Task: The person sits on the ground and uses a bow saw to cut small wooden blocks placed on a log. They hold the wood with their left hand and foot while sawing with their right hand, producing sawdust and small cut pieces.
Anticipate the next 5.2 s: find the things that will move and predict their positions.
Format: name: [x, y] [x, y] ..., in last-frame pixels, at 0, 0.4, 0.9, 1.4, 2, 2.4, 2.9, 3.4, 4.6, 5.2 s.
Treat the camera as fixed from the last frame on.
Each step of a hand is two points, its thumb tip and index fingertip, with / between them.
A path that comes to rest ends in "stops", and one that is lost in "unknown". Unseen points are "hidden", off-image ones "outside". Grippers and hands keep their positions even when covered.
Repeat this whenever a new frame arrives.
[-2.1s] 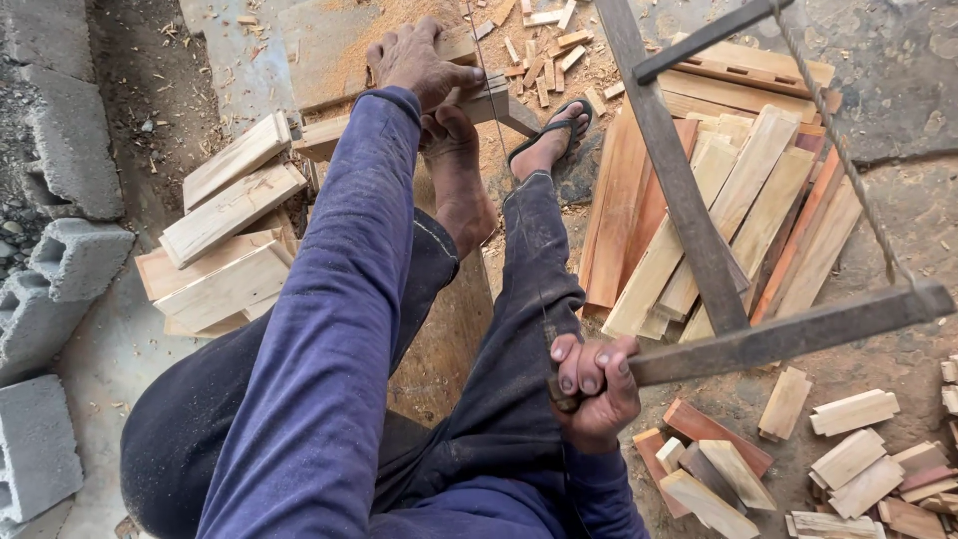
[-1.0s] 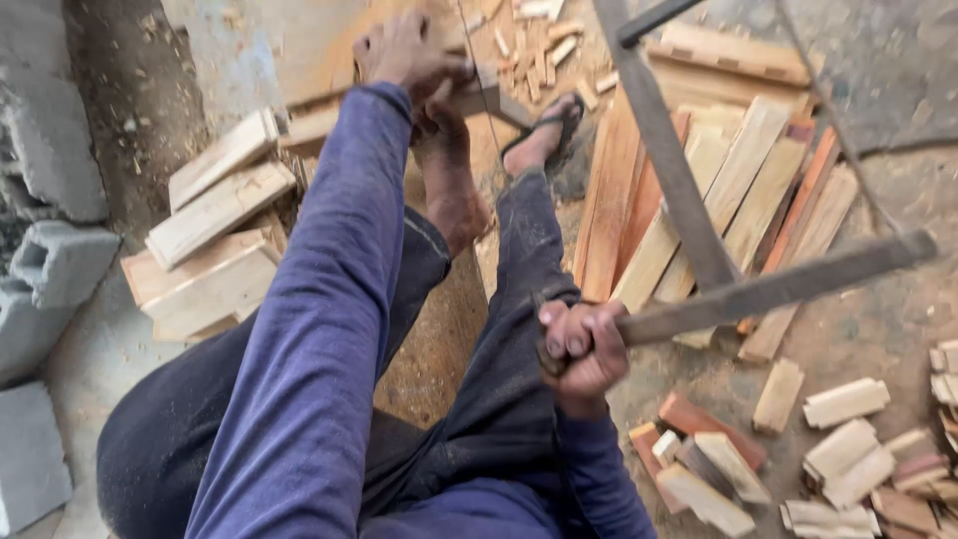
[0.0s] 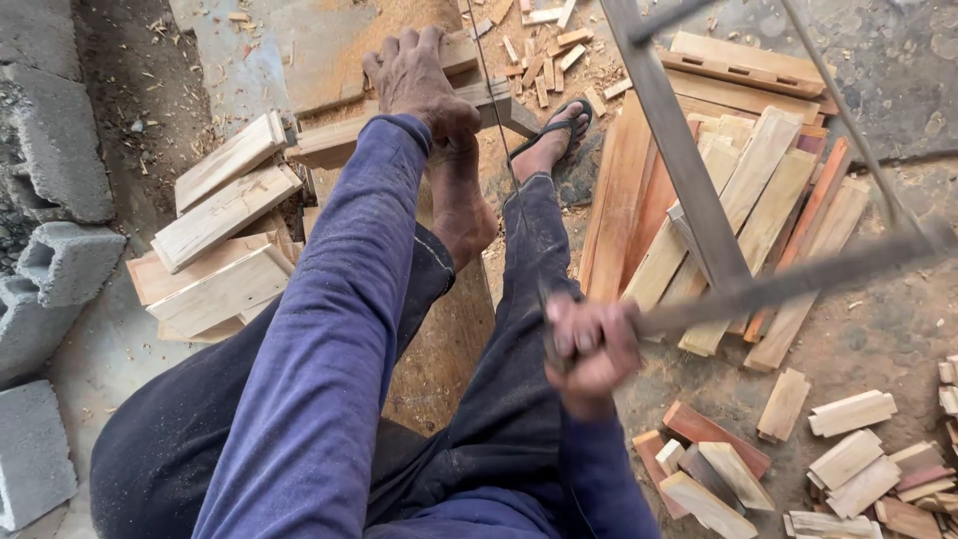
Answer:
wooden-framed bow saw: [669, 127] [667, 137] [649, 82] [648, 92] [653, 90] [680, 188] [662, 128] [654, 77] [651, 73] [750, 252]
left hand: [461, 115]/[436, 34] [461, 118]/[437, 36] [460, 117]/[437, 38] [459, 118]/[432, 37] [473, 122]/[439, 42] [466, 122]/[439, 44] [468, 126]/[440, 49] [470, 125]/[443, 45] [479, 128]/[445, 44] [493, 136]/[444, 27]
right hand: [618, 307]/[606, 321] [625, 330]/[613, 351] [584, 225]/[578, 247] [591, 241]/[583, 260] [590, 234]/[579, 253] [630, 388]/[619, 400] [615, 315]/[603, 331] [591, 217]/[582, 231] [599, 214]/[585, 225] [685, 443]/[678, 449]

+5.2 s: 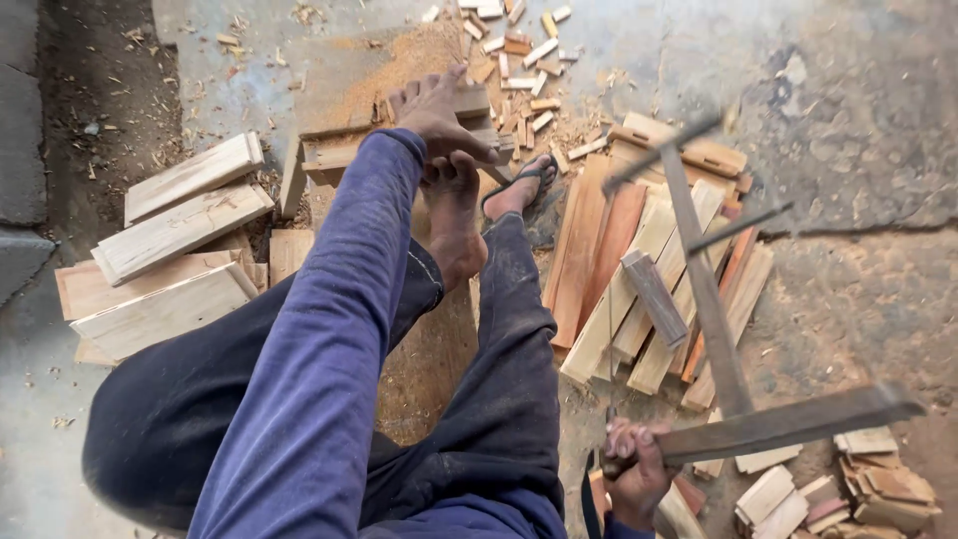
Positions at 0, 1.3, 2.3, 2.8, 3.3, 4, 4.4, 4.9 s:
wooden-framed bow saw: [698, 269] [665, 337] [683, 328] [764, 243] [725, 215] [691, 190] [680, 188] [681, 210]
left hand: [489, 160]/[452, 66] [385, 189]/[395, 122] [374, 163]/[382, 124] [368, 181]/[380, 119] [371, 172]/[383, 123] [466, 114]/[436, 72] [492, 111]/[464, 92] [495, 110]/[466, 88]
right hand: [647, 433]/[641, 441] [594, 420]/[591, 433] [605, 427]/[605, 440] [635, 459]/[645, 456] [616, 436]/[622, 430] [616, 395]/[616, 396] [634, 392]/[624, 387] [642, 396]/[619, 403]

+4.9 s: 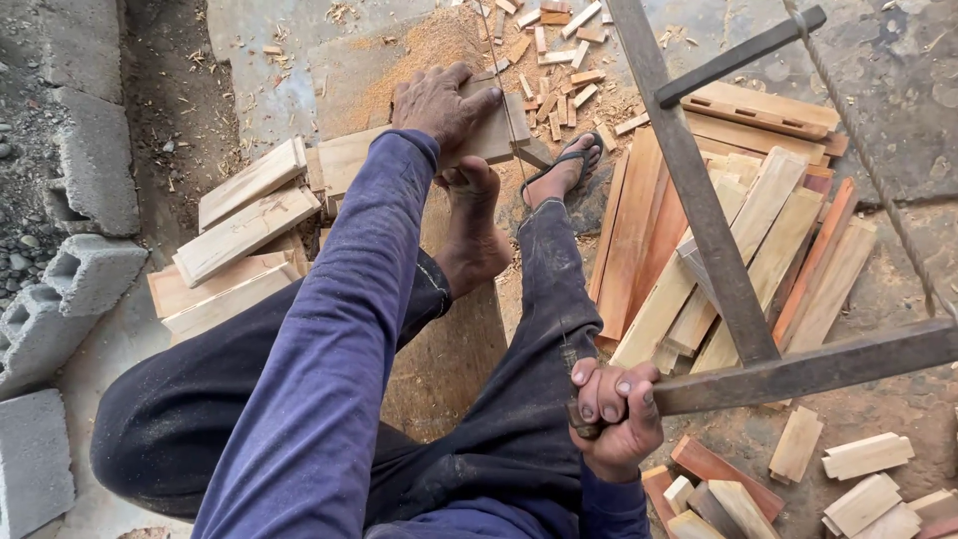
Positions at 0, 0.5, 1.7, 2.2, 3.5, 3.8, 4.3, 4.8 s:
wooden-framed bow saw: [692, 180] [688, 197] [655, 102] [680, 190] [677, 143] [699, 190] [685, 178] [667, 131]
left hand: [496, 94]/[469, 76] [493, 98]/[467, 82] [490, 103]/[461, 84] [493, 103]/[463, 87] [471, 152]/[452, 80] stops
right hand: [654, 386]/[630, 394] [652, 418]/[631, 421] [593, 230]/[583, 248] [646, 393]/[628, 410] [629, 281]/[611, 315] [660, 390]/[644, 411] [651, 372]/[639, 393] [613, 269]/[601, 298]

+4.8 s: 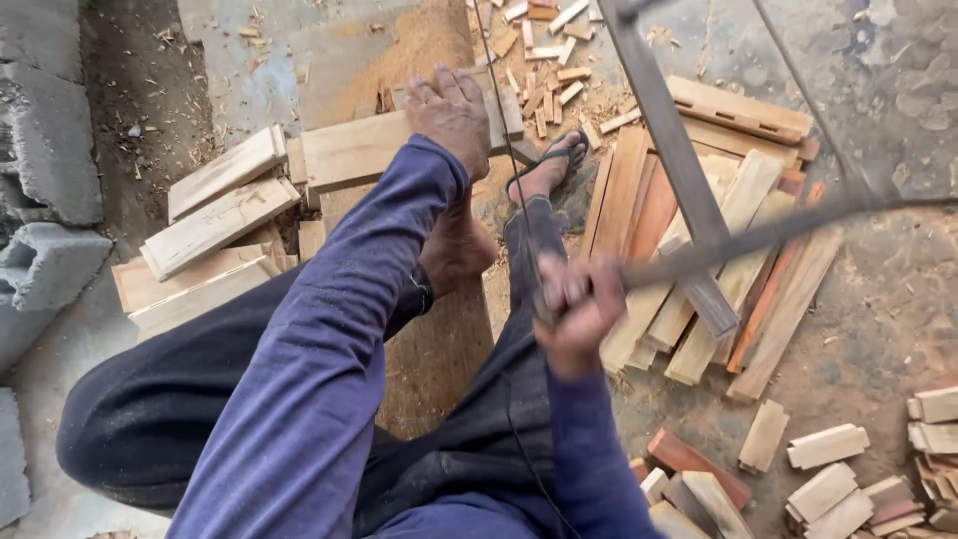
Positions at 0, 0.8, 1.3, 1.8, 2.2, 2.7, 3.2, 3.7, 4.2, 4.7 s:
wooden-framed bow saw: [666, 120] [689, 185] [685, 169] [669, 138] [657, 102] [667, 130] [672, 157] [727, 266] [739, 301] [736, 307]
short wooden board with tenon ends: [407, 138] [410, 135] [406, 132] [410, 141] [409, 139] [411, 132] [414, 132] [403, 143] [401, 119] [405, 123]
left hand: [468, 140]/[451, 61] [466, 141]/[456, 61] [468, 142]/[455, 62] [471, 145]/[457, 64] [472, 140]/[457, 63] [475, 140]/[458, 63] [474, 147]/[459, 65] [478, 146]/[469, 70] [482, 118]/[479, 92] [495, 151]/[482, 58]
right hand: [607, 259]/[593, 288] [636, 379]/[626, 396] [621, 355]/[612, 376] [602, 279]/[594, 305] [591, 238]/[582, 255] [606, 290]/[598, 302] [641, 336]/[621, 341] [654, 392]/[657, 405] [694, 392]/[694, 410] [685, 398]/[684, 416]

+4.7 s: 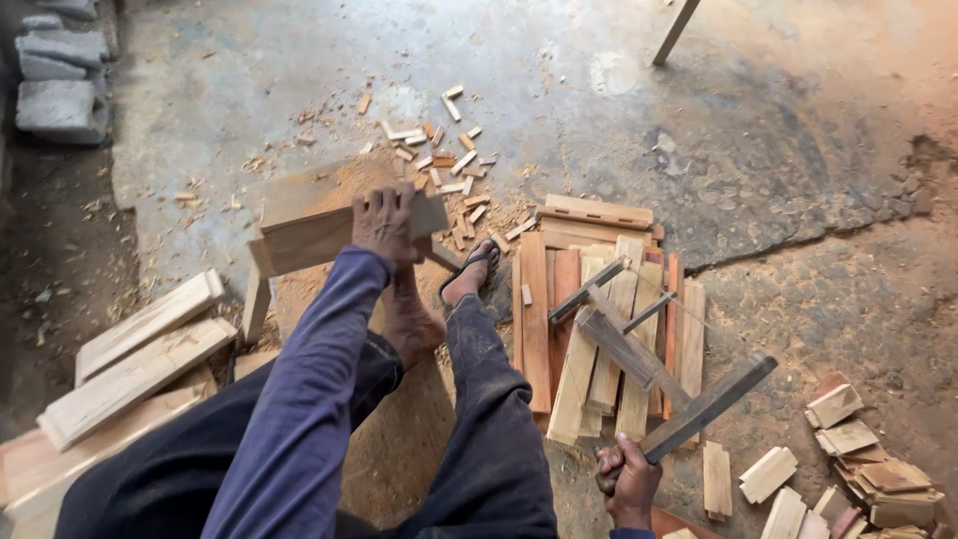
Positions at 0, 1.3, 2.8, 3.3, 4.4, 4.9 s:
wooden-framed bow saw: [635, 344] [619, 237] [576, 242] [546, 189] [548, 188] [569, 226]
short wooden board with tenon ends: [349, 232] [365, 242] stops
left hand: [424, 247]/[407, 182] [435, 261]/[412, 194] [425, 205]/[407, 182] [423, 206]/[405, 183] [414, 244]/[394, 187] [409, 240]/[396, 189]
right hand: [622, 434]/[625, 451] [604, 382]/[605, 399] [589, 417]/[583, 420] [519, 286]/[522, 299] [535, 281]/[521, 297] [557, 362]/[570, 381]

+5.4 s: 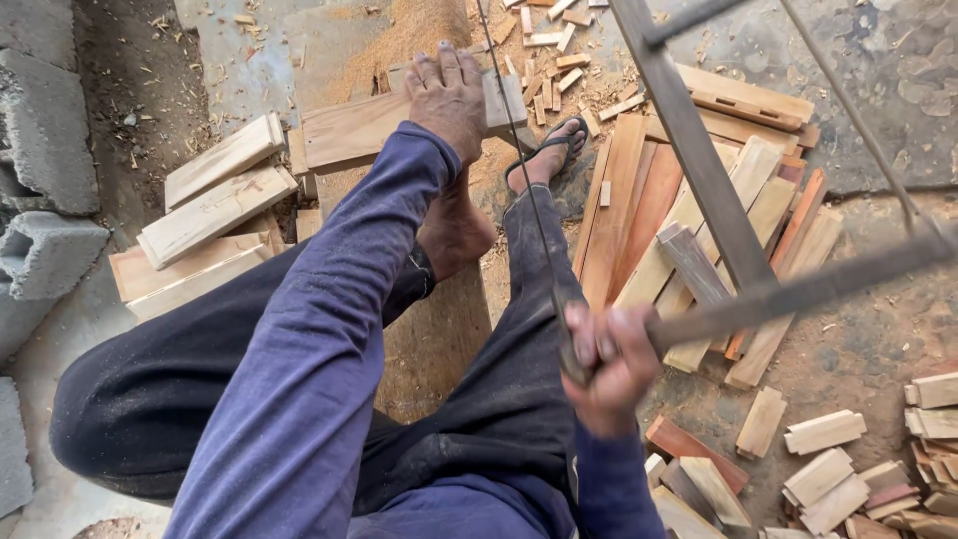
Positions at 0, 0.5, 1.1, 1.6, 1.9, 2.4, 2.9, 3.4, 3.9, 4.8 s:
wooden-framed bow saw: [684, 135] [671, 88] [673, 90] [666, 101] [693, 175] [677, 138] [660, 89] [664, 114] [676, 154] [676, 160]
right hand: [620, 311]/[631, 341] [589, 213]/[595, 241] [589, 218]/[596, 247] [589, 228]/[595, 255] [631, 371]/[639, 397] [602, 288]/[607, 316] [577, 209]/[584, 233] [592, 256]/[596, 281] [617, 338]/[617, 352] [618, 346]/[617, 361]

